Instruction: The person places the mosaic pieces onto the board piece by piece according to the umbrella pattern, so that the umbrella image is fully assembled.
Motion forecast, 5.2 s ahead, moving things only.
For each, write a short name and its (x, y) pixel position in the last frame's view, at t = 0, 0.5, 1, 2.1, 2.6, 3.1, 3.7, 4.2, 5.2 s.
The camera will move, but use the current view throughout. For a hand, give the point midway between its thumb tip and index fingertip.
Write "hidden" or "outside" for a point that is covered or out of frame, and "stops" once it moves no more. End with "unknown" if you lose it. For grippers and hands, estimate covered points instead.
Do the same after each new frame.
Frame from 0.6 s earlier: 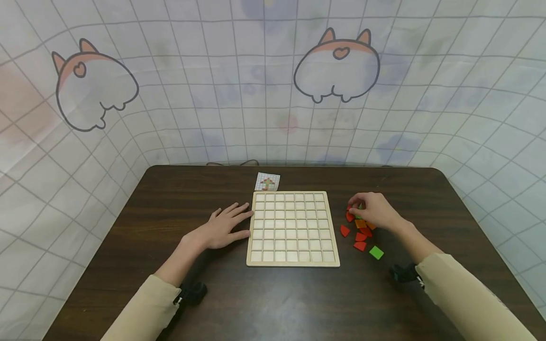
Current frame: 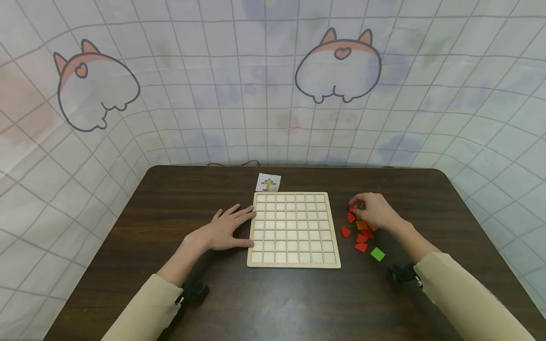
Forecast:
red triangle tile: (352, 208) (351, 208) (347, 205) (334, 201) (320, 203) (305, 206) (295, 208) stops
right hand: (348, 207) (346, 206) (342, 204) (330, 200) (318, 202) (304, 204) (295, 207) (290, 206) (295, 202)

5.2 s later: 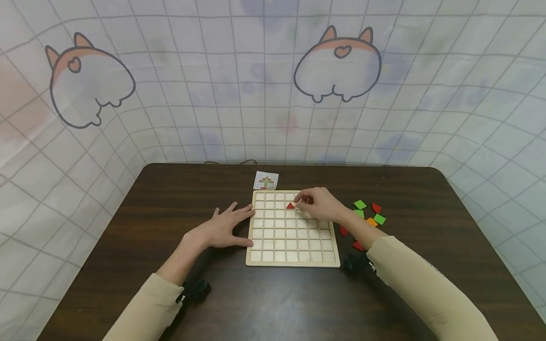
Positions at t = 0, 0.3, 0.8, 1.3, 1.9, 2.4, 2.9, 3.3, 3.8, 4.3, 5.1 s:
red quarter-circle tile: (350, 217) (350, 217) (350, 217) (350, 217) (350, 217) (346, 213) (343, 211) (342, 211) (339, 205) (330, 205) (304, 208)
right hand: (294, 202) (303, 203) (322, 201) (338, 200) (346, 210) (342, 209) (339, 207) (339, 209) (337, 205) (328, 204) (302, 208)

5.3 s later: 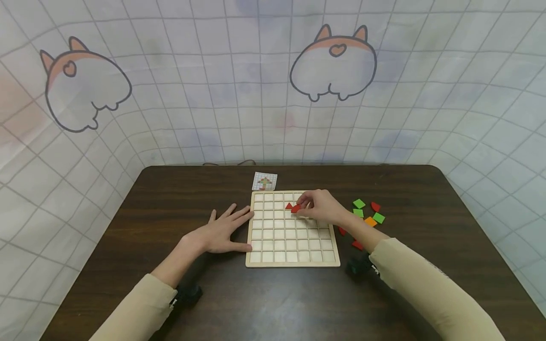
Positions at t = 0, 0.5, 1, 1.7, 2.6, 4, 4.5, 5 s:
red quarter-circle tile: (296, 209) (285, 212) (280, 213) stops
right hand: (295, 209) (285, 212) (279, 213) (278, 212) (297, 211) (354, 200) stops

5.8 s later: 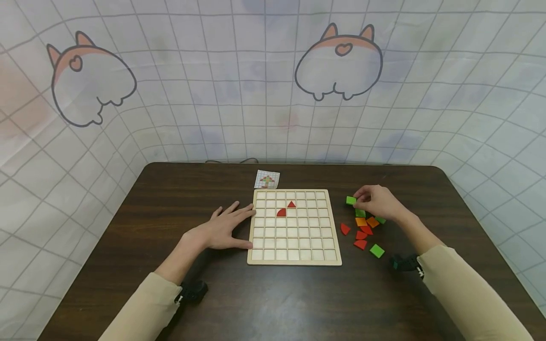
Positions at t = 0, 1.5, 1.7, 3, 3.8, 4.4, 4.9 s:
green square tile: (352, 201) (300, 209) (296, 209) (292, 212) stops
right hand: (350, 201) (300, 209) (297, 209) (293, 211) (321, 206) (347, 202) (362, 207)

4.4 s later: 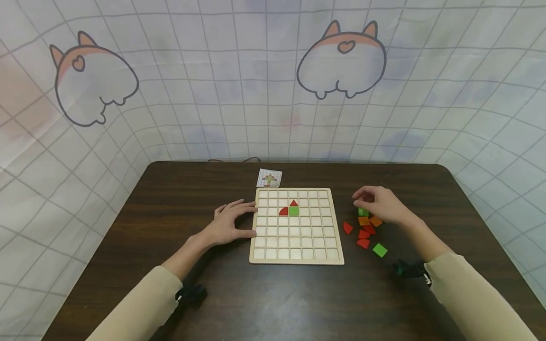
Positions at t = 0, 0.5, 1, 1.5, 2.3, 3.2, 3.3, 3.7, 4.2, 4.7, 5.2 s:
red quarter-circle tile: (363, 243) (363, 243) (363, 243) (363, 243) (363, 245) (357, 236) (354, 235) (346, 228) (334, 217) (322, 211) (314, 210)
right hand: (350, 201) (365, 206) (360, 217) (348, 225) (358, 244) (352, 235) (350, 234) (341, 228) (330, 217) (319, 211) (309, 210)

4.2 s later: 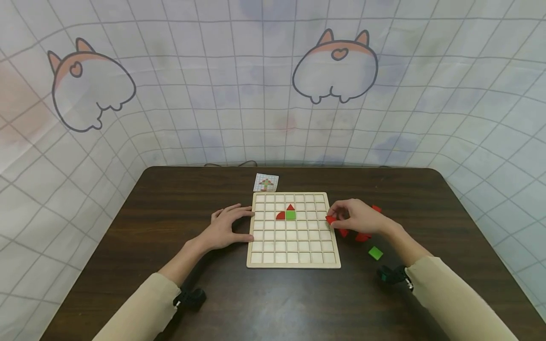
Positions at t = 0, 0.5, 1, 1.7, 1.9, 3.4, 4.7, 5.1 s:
red quarter-circle tile: (330, 220) (319, 213) (310, 213) (302, 214) stops
right hand: (326, 220) (315, 214) (306, 213) (298, 214) (299, 212) (339, 205) (368, 204) (368, 205)

